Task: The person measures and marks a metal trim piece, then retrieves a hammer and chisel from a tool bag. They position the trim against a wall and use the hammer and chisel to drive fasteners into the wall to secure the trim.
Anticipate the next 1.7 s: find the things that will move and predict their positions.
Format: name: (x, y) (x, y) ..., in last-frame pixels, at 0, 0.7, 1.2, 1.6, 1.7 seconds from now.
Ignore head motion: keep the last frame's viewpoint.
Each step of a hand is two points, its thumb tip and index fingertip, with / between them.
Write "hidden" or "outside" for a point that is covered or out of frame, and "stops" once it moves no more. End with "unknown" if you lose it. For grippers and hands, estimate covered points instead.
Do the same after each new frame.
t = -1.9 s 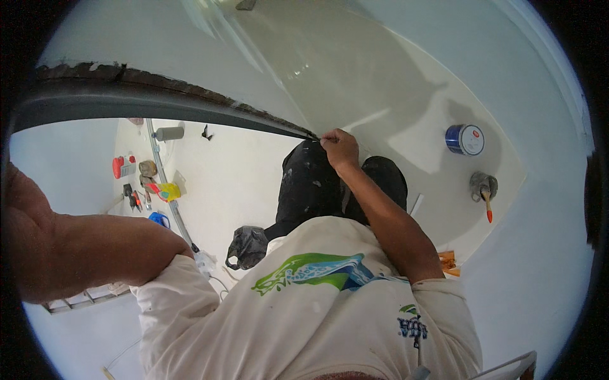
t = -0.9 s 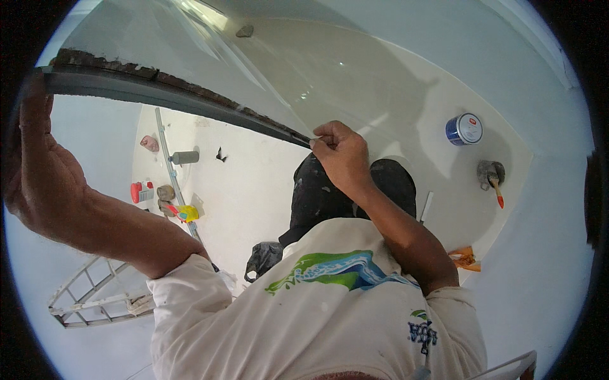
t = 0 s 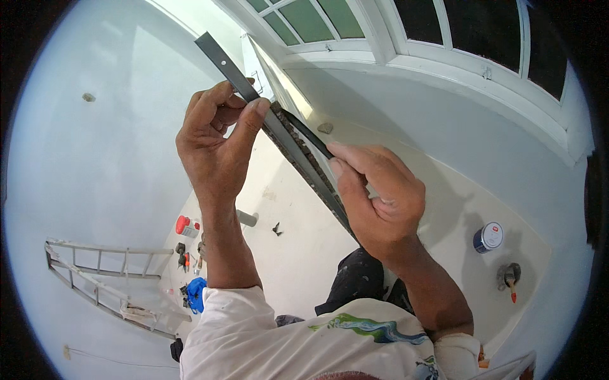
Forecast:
long gray metal trim strip: (285, 142) (295, 151) (290, 123) (295, 127) (298, 127)
black and white marker pen: (312, 138) (332, 218) (303, 208) (315, 203) (316, 209)
left hand: (260, 101)/(246, 83) (272, 97)/(257, 80) (283, 94)/(266, 92) stops
right hand: (339, 168)/(339, 150) (329, 231)/(315, 209) (293, 195)/(276, 176) (304, 195)/(292, 179) (303, 199)/(292, 183)

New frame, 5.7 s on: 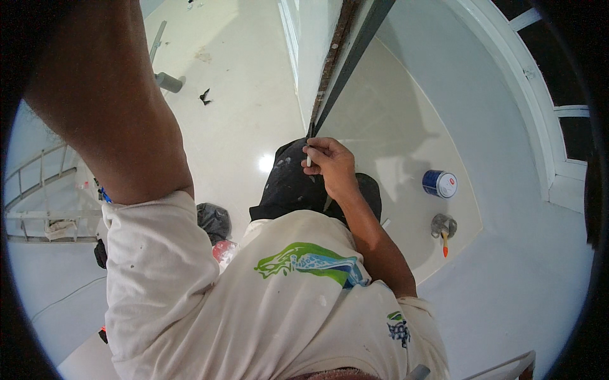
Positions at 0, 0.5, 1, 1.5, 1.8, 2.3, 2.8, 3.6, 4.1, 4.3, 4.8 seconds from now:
long gray metal trim strip: hidden hidden (349, 51) (336, 54) (334, 60) (338, 72) (344, 75) (328, 64) (329, 58) (330, 56) (337, 54)
black and white marker pen: (310, 147) (359, 116) (348, 102) (345, 99) (348, 101) (312, 151) (309, 145) (308, 141) (311, 139) (312, 139) (311, 148)
right hand: (311, 152)/(312, 145) (330, 122)/(349, 99) (322, 114)/(332, 86) (321, 112)/(332, 83) (325, 112)/(339, 87) (312, 157)/(308, 159) (306, 150)/(304, 151) (304, 147)/(301, 148) (309, 144)/(304, 145) (310, 143)/(303, 145) (313, 155)/(309, 151)

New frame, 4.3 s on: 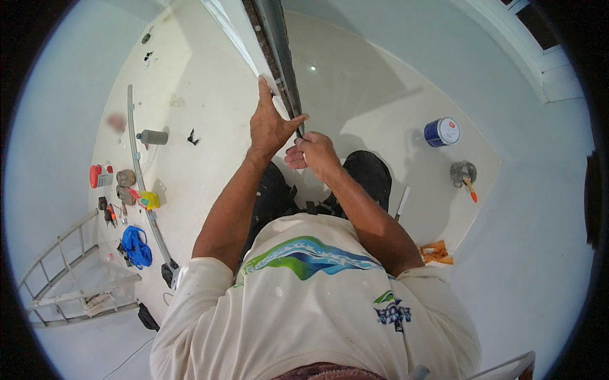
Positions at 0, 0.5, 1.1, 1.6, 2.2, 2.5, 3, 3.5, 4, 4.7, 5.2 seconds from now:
long gray metal trim strip: (283, 52) (288, 48) (300, 30) outside outside outside outside outside outside (489, 127) (537, 228)
black and white marker pen: (300, 136) (302, 144) (309, 140) (304, 116) outside outside outside (284, 64) (312, 31) (540, 197) (563, 256)
left hand: (307, 119)/(261, 79) (308, 118)/(262, 77) (308, 118)/(262, 78) (304, 117)/(261, 79) (308, 119)/(261, 79) (308, 119)/(261, 79) (308, 120)/(263, 80) (304, 115)/(263, 82) (304, 118)/(259, 83) (305, 170)/(300, 177) (445, 370)/(454, 361)
right hand: (299, 139)/(295, 145) (306, 150)/(302, 148) (307, 147)/(301, 132) (303, 121)/(294, 107) (307, 2)/outside outside (232, 0)/outside (274, 89)/(273, 53) (273, 55)/(297, 30) unknown

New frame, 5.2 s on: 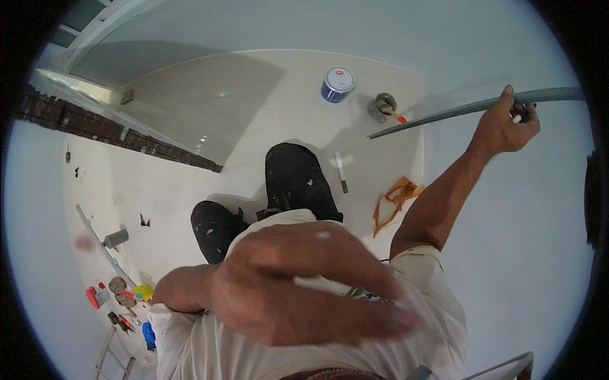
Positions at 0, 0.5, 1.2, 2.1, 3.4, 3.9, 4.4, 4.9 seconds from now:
long gray metal trim strip: (471, 107) (469, 119) (485, 90) (458, 67) (441, 73) stops
black and white marker pen: (521, 114) (518, 121) (521, 84) (507, 39) (313, 141) (348, 136) hidden hidden
cigarette: hidden hidden (328, 224) (272, 159) hidden hidden hidden hidden
left hand: (354, 339)/(375, 323) outside/(428, 357) (337, 235)/(353, 221) (272, 161)/(275, 148) (254, 151)/(252, 140) (227, 234)/(197, 230) (250, 262)/(217, 254) (283, 281)/(264, 272)
right hand: (507, 89)/(526, 106) (507, 99)/(523, 116) (512, 73)/(524, 78) (492, 31)/(502, 33) (304, 145)/(298, 139) (341, 157)/(345, 144) (226, 167)/(228, 160) (100, 328)/(102, 327)

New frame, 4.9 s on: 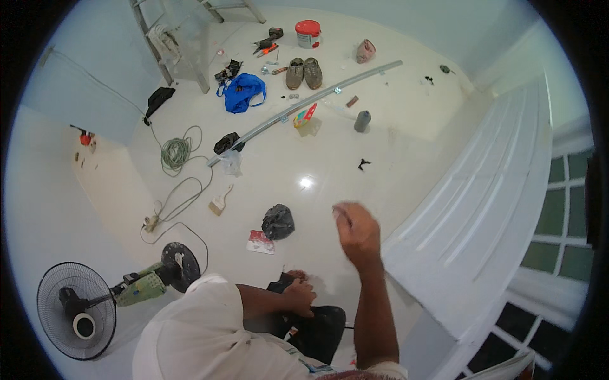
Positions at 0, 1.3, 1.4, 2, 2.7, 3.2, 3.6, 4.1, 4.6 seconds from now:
small paint bucket with red lid: (307, 33) (307, 33) (307, 33) (307, 33) (291, 38) (287, 129) (362, 153) (368, 168) (364, 190)
blue fabric tool bag: (243, 92) (243, 92) (243, 92) (243, 92) (243, 92) (240, 95) (238, 93) (217, 97) (244, 203)
left hand: (310, 316)/(311, 295) (285, 75)/(290, 81) (283, 70)/(288, 76) (307, 37)/(310, 41) (296, 46)/(292, 54) (315, 124)/(311, 139) (378, 150)/(382, 158) (382, 156)/(389, 160) (371, 178)/(372, 174)
right hand: (340, 213)/(339, 209) (409, 82)/(415, 88) (404, 73)/(411, 79) (332, 33)/(334, 33) (294, 28)/(297, 32) (265, 95)/(264, 94) (228, 75)/(233, 77) (194, 77)/(203, 73) (211, 174)/(216, 170)

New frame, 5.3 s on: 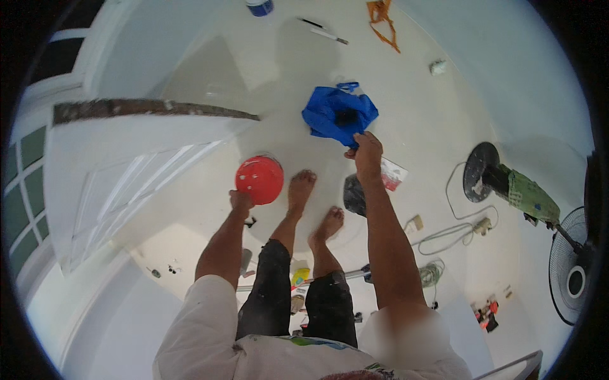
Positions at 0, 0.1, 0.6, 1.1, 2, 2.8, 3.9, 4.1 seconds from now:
blue fabric tool bag: (339, 114) (332, 115) (351, 125) (351, 125) hidden hidden hidden hidden
left hand: (246, 191)/(237, 192) (243, 193)/(235, 192) (234, 197)/(226, 184) (271, 168)/(267, 173) (472, 259)/(466, 256) (507, 270)/(505, 267) (523, 294)/(521, 292) (518, 300)/(517, 298)
right hand: (357, 134)/(356, 141) (357, 136)/(356, 144) (351, 198)/(355, 195) (357, 317)/(358, 315) (407, 333)/(405, 329) (448, 313)/(444, 312) (487, 320)/(487, 319) (486, 315)/(485, 315)

